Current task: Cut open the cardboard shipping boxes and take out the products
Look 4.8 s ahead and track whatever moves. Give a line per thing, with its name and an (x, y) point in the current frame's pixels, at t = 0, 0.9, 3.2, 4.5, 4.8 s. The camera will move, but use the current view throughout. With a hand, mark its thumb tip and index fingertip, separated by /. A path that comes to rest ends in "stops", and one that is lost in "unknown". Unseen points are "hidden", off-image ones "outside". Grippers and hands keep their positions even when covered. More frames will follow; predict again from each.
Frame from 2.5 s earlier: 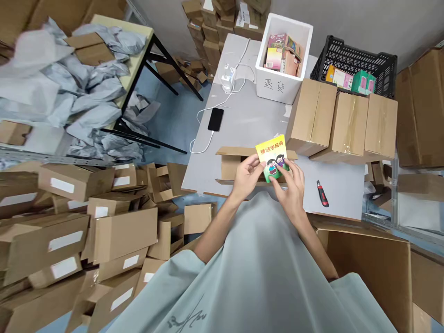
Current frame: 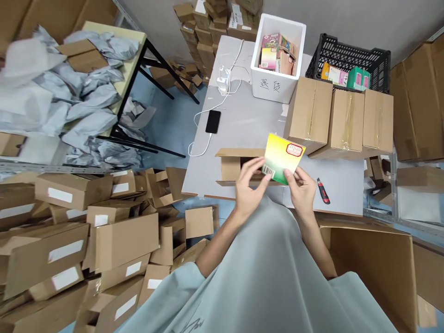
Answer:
yellow and green booklet: (283, 159) (286, 157) (284, 63) stops
open empty cardboard box: (247, 166) (247, 166) (257, 168) outside outside
left hand: (271, 175)/(266, 159) (280, 178)/(283, 171) (219, 172)/(226, 171) outside outside
right hand: (285, 170)/(280, 166) (284, 171)/(279, 174) (295, 172)/(291, 173) (153, 315)/(160, 298) outside/(110, 331)

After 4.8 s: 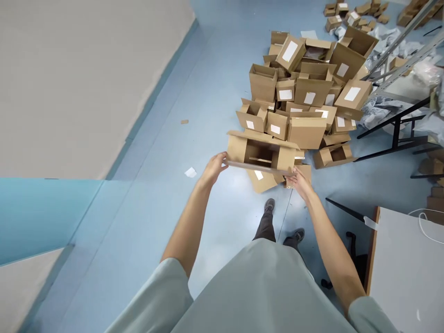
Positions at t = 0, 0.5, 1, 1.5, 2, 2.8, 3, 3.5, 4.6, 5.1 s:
open empty cardboard box: (261, 154) (248, 120) hidden hidden hidden hidden hidden hidden hidden hidden
left hand: (225, 153)/(229, 153) (261, 161)/(258, 163) (337, 244)/(333, 237) outside outside outside outside outside outside outside
right hand: (292, 168)/(291, 164) (289, 179)/(286, 178) (372, 320)/(371, 310) outside outside outside outside outside outside outside

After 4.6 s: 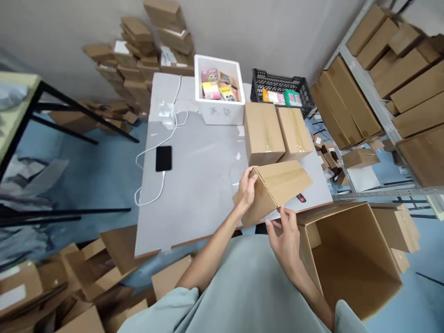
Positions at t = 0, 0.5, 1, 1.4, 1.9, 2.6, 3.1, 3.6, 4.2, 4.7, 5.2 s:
taped cardboard box with white label: (274, 190) (244, 208) (247, 199) (246, 200) (248, 205) (241, 199) (241, 196) (250, 201) (247, 201) (244, 194) (241, 194)
left hand: (254, 176)/(257, 169) (200, 190)/(202, 188) (206, 220)/(206, 220) (218, 224)/(216, 221) (214, 223)/(217, 219) (208, 224)/(213, 223) (204, 223)/(213, 221) (210, 216)/(211, 208) (203, 221)/(211, 216) (199, 217)/(211, 211) (201, 214)/(212, 207)
right hand: (268, 221)/(276, 202) (243, 232)/(241, 217) (286, 200)/(285, 198) (273, 209)/(271, 205) (274, 202)/(277, 206) (274, 205)/(271, 201) (272, 212)/(270, 205) (278, 192)/(276, 191) (282, 196)/(278, 194) (280, 194)/(273, 196) (269, 189)/(264, 187)

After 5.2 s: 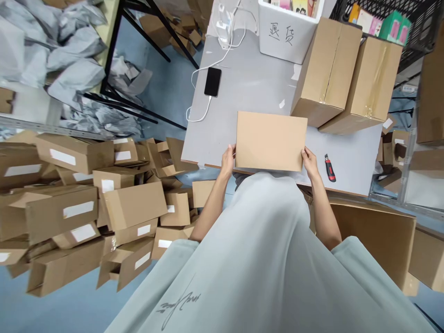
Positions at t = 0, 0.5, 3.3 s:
left hand: (229, 143)/(240, 143) (231, 154)/(240, 157) (244, 141)/(233, 132)
right hand: (301, 148)/(296, 146) (302, 161)/(294, 164) unknown

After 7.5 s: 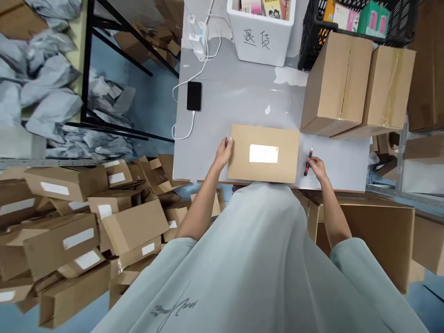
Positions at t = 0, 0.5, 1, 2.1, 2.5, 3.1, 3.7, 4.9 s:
taped cardboard box with white label: (264, 154) (267, 157) (273, 154) (254, 161) (251, 160) (256, 160) (270, 157) (262, 159)
red and black utility knife: (308, 163) (309, 154) (318, 159) (242, 165) (241, 165) (248, 164) (269, 158) (349, 147)
right hand: (306, 156)/(309, 159) (309, 148)/(310, 152) (317, 159)/(317, 158) (255, 167)/(240, 159) (253, 165)/(240, 160) (256, 171)/(243, 162) (276, 162)/(266, 158) (341, 151)/(343, 150)

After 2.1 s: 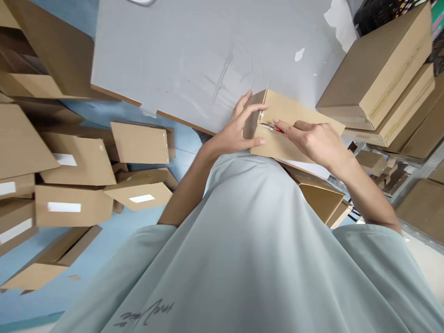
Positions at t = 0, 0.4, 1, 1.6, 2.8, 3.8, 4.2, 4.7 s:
taped cardboard box with white label: (291, 130) (291, 127) (296, 130) (308, 133) (292, 130) (321, 132) (331, 137) (329, 134)
red and black utility knife: (275, 128) (274, 127) (282, 130) (302, 133) (354, 150) (354, 151) (352, 155) (310, 142)
left hand: (264, 141)/(260, 113) (264, 144)/(260, 114) (264, 143)/(259, 114) (297, 150)/(288, 102) (284, 144)/(271, 89) (285, 107)/(283, 94) (311, 107)/(314, 92) (311, 109)/(316, 93)
right hand: (292, 138)/(275, 119) (294, 136)/(273, 120) (290, 144)/(276, 124) (312, 141)/(296, 129) (349, 151)/(346, 150) (348, 150)/(348, 146) (346, 161)/(348, 147) (312, 149)/(311, 129)

